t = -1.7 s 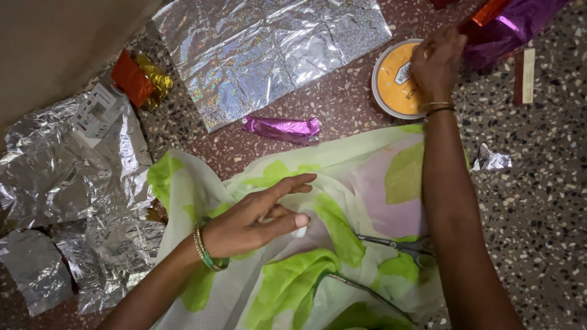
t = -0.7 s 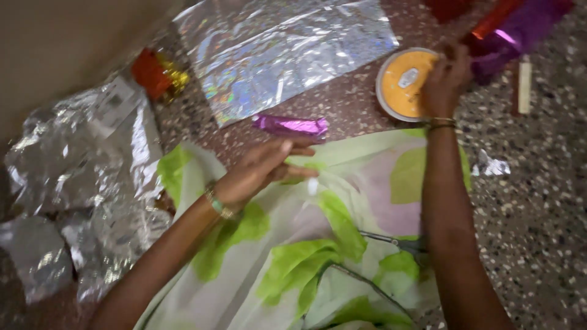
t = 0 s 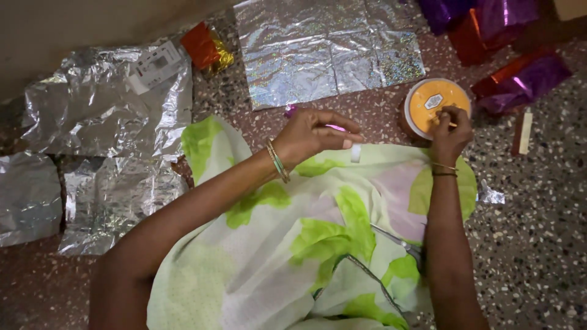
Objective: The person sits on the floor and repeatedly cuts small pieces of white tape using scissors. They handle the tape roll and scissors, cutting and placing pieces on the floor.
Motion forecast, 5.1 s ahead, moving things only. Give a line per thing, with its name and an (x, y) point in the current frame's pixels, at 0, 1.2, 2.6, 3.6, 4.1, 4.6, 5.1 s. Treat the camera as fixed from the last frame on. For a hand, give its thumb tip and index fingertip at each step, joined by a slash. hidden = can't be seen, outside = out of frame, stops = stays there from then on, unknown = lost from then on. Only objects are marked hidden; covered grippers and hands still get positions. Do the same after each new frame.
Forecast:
small white tape roll: (356, 153) (356, 147) (351, 139) (368, 165) (351, 170) (337, 186) (324, 191)
grey-handled scissors: (405, 245) (405, 245) (405, 245) (405, 245) (406, 235) (411, 220) (387, 204)
left hand: (348, 145)/(356, 129) (349, 128)/(354, 120) (354, 128)/(356, 123) (364, 124)/(372, 126) (359, 131)/(365, 130) (363, 139)/(364, 159) (363, 136)/(372, 135)
right hand: (447, 114)/(445, 110) (411, 130)/(415, 120) (345, 150)/(351, 130) (466, 210)/(470, 197) (423, 260)/(426, 239) (417, 248)/(403, 226) (398, 245)/(378, 215)

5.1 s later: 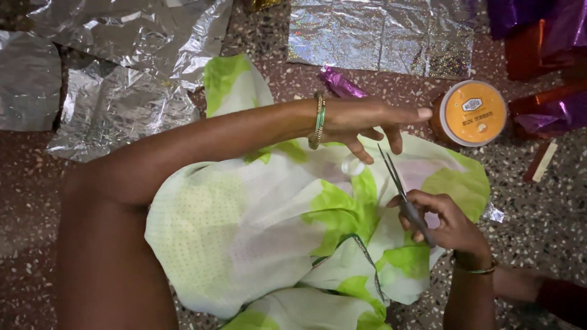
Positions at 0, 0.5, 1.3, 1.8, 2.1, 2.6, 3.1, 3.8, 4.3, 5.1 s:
small white tape roll: (352, 167) (352, 171) (366, 172) (371, 174) (375, 184) (389, 187) (382, 169) (371, 168) (359, 171) (359, 172)
grey-handled scissors: (405, 200) (404, 201) (428, 218) (426, 221) (421, 222) (430, 228) (429, 226) (413, 206) (409, 205) (405, 208)
left hand: (425, 116)/(416, 125) (427, 116)/(418, 128) (429, 105)/(407, 148) (425, 115)/(411, 154) (426, 105)/(419, 161) (400, 160)/(420, 159) (398, 154)/(416, 138) (418, 119)/(406, 142) (419, 111)/(397, 153) (419, 109)/(399, 152)
right hand: (409, 241)/(393, 207) (413, 228)/(394, 206) (445, 265)/(419, 232) (444, 269)/(412, 230) (443, 277)/(409, 235) (453, 285)/(413, 238) (457, 280)/(412, 236) (437, 253)/(402, 220) (429, 253)/(398, 218) (414, 233)/(401, 218)

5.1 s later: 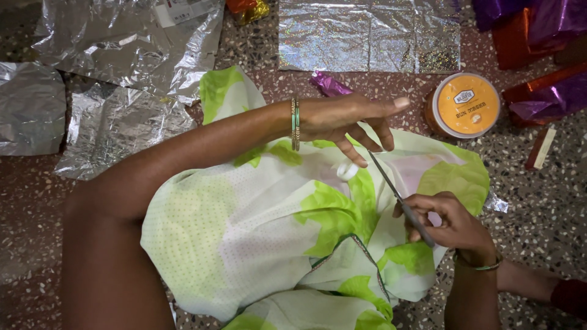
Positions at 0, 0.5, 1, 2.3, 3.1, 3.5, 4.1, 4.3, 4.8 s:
small white tape roll: (347, 171) (348, 172) (366, 174) (368, 157) (378, 154) (377, 156) (393, 143) (388, 148) (380, 150)
grey-handled scissors: (403, 204) (399, 214) (392, 225) stops
left hand: (396, 104)/(387, 148) (400, 100)/(397, 136) (415, 113)/(419, 135) (403, 98)/(399, 108) (411, 97)/(401, 110) (407, 95)/(399, 111) (408, 58)/(416, 87) (412, 72)/(417, 93) (388, 134)/(411, 85)
right hand: (411, 227)/(398, 214) (421, 243)/(416, 223) (422, 200)/(427, 180) (450, 117)/(449, 121) (442, 115)/(446, 123) (440, 115)/(451, 124) (446, 127)/(446, 132) (403, 144)/(403, 130) (386, 142)/(379, 129)

